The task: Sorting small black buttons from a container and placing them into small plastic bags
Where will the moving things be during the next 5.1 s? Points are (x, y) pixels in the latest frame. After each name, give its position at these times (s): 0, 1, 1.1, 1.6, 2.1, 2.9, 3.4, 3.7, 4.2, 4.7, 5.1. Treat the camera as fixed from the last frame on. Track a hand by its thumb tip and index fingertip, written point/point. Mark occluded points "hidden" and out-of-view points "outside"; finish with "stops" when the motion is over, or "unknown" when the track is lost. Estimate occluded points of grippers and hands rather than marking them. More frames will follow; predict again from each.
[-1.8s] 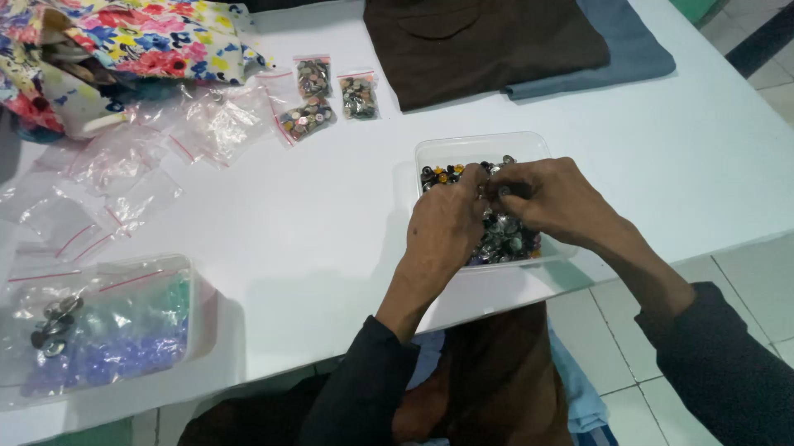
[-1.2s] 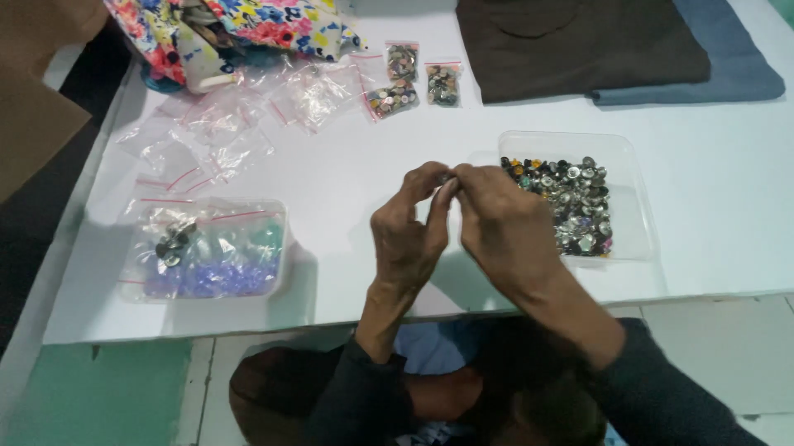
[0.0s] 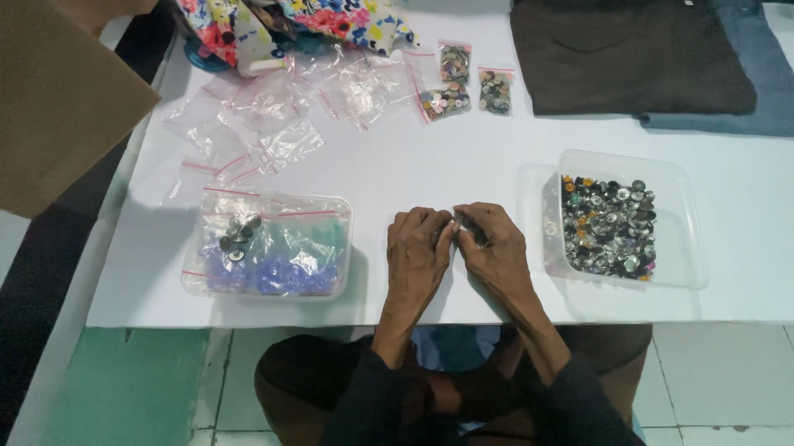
left hand: (454, 223)/(451, 219) (452, 231)/(455, 202) (453, 231)/(454, 201) (453, 230)/(451, 203) (452, 230)/(455, 204) (575, 218)/(600, 206) (572, 223)/(590, 215) (572, 227)/(589, 208) (617, 215)/(620, 192) (607, 202)/(617, 196) (600, 205)/(622, 181)
right hand: (455, 228)/(456, 208) (469, 229)/(467, 206) (470, 228)/(467, 204) (472, 227)/(468, 204) (469, 224)/(472, 199) (640, 200)/(629, 194) (681, 199)/(651, 196) (638, 224)/(620, 216) (643, 207)/(627, 199) (631, 213)/(616, 207) (636, 202)/(623, 199)

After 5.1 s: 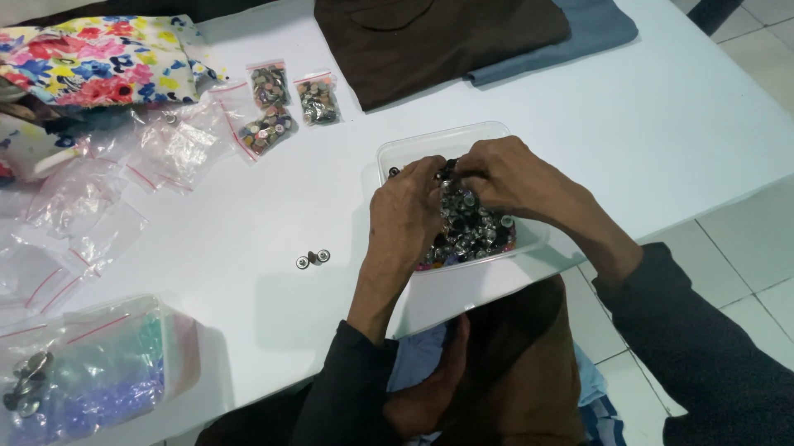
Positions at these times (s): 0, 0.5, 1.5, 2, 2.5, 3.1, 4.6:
bunch of dark metallic buttons: hidden hidden hidden hidden (455, 171) hidden (308, 277)
left hand: (434, 194)/(444, 164) (441, 184)/(448, 165) (439, 181)/(447, 167) (439, 184)/(444, 169) (444, 181)/(451, 167) (330, 264)/(338, 251) (300, 289)/(288, 258)
right hand: (464, 179)/(456, 179) (473, 163)/(463, 157) (467, 179)/(465, 171) (466, 180)/(461, 182) (457, 174)/(453, 165) (354, 259)/(347, 255) (318, 282)/(312, 251)

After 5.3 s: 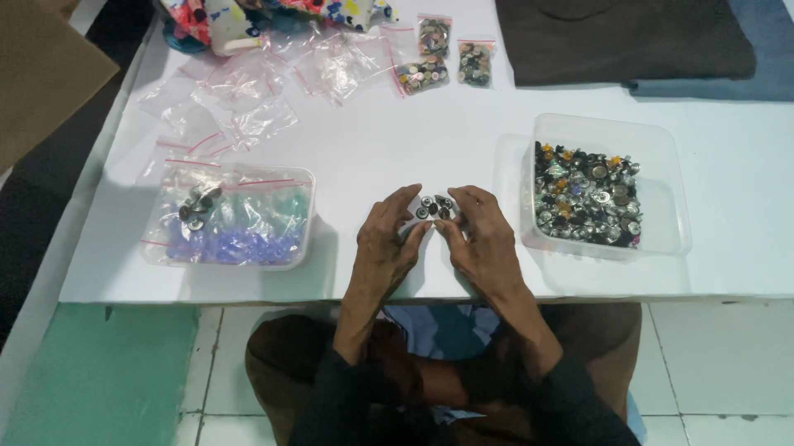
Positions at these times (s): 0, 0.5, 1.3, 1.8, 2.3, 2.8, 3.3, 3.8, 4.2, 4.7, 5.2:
bunch of dark metallic buttons: hidden hidden hidden hidden (643, 141) (444, 230) (431, 221) hidden hidden hidden hidden
left hand: (426, 224)/(418, 188) (514, 206)/(519, 196) (582, 165)/(591, 170) (585, 166)/(605, 160) (621, 147)/(639, 141) (433, 231)/(433, 227) (422, 227)/(414, 201) (422, 230)/(419, 202) (372, 204)/(379, 181) (379, 187)/(362, 170) (386, 206)/(375, 192)
right hand: (440, 218)/(450, 191) (556, 229)/(555, 222) (630, 196)/(628, 182) (640, 183)/(639, 182) (660, 144)/(653, 139) (457, 238)/(454, 235) (439, 225)/(444, 190) (431, 224)/(433, 194) (427, 223)/(430, 195) (295, 133)/(289, 112) (283, 148)/(277, 142)

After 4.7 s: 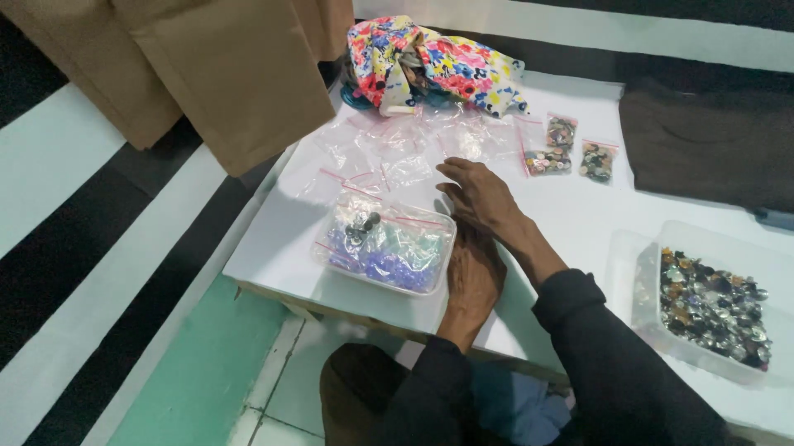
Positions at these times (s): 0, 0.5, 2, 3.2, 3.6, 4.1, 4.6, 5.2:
small clear zip bag with red strip: hidden (408, 184) (551, 237) (552, 259) (556, 260) (566, 268) (581, 277) (539, 271)
left hand: (496, 246)/(483, 228) (487, 264)/(479, 250) (530, 237)/(535, 228) (547, 271)/(551, 275) (541, 262)/(547, 263) (545, 274)/(554, 269) (570, 293)/(572, 286) (527, 270)/(529, 274)
right hand: (440, 186)/(437, 168) (418, 195)/(412, 188) (571, 232)/(562, 224) (561, 258)/(554, 256) (569, 278)/(567, 259) (595, 280)/(571, 269) (611, 283)/(584, 273) (598, 281)/(580, 241)

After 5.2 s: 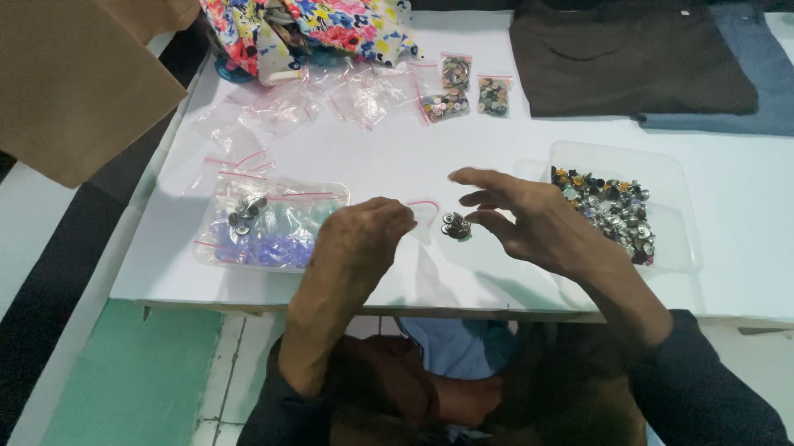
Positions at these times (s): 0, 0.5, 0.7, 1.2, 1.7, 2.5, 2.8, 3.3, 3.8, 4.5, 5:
left hand: (410, 222)/(413, 226) (403, 235)/(404, 234) (406, 234)/(404, 232) (420, 222)/(418, 223) (397, 218)/(397, 216) (400, 221)/(401, 220) (411, 221)/(411, 218) (396, 219)/(396, 217) (400, 220)/(403, 217) (401, 226)/(400, 224) (403, 228)/(402, 224)
right hand: (476, 218)/(450, 181) (466, 238)/(462, 227) (468, 234)/(463, 227) (450, 215)/(435, 204) (463, 208)/(454, 193) (469, 216)/(466, 204) (424, 203)/(420, 184) (448, 236)/(447, 219) (458, 210)/(457, 197) (449, 242)/(439, 226) (454, 230)/(458, 219)

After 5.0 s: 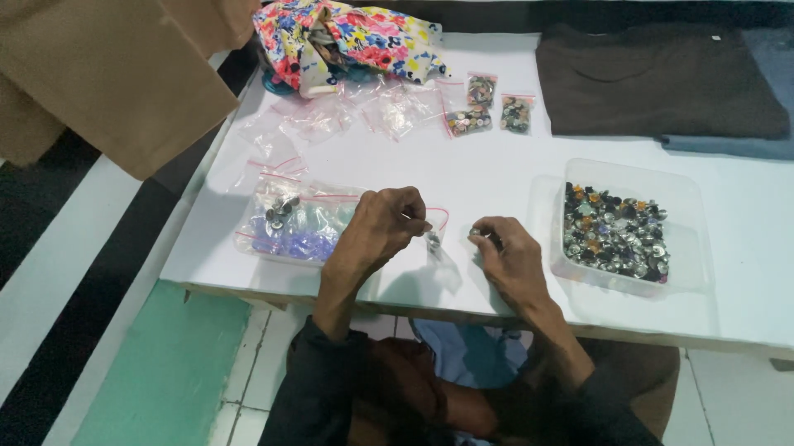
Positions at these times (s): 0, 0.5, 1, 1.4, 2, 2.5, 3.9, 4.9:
small clear zip bag with red strip: (434, 232) (430, 235) (442, 227) (444, 236) (445, 244) (454, 220) (274, 219) (274, 219)
left hand: (423, 228)/(422, 224) (426, 227)/(424, 225) (442, 224)/(434, 199) (450, 231)/(441, 214) (447, 227)/(447, 223) (457, 235)/(445, 215) (316, 240)/(294, 220) (329, 252)/(289, 225)
right hand: (472, 234)/(476, 225) (438, 217)/(435, 203) (462, 222)/(453, 191) (459, 230)/(454, 206) (458, 223)/(455, 218) (473, 205)/(470, 198) (294, 209)/(274, 185) (302, 213)/(298, 193)

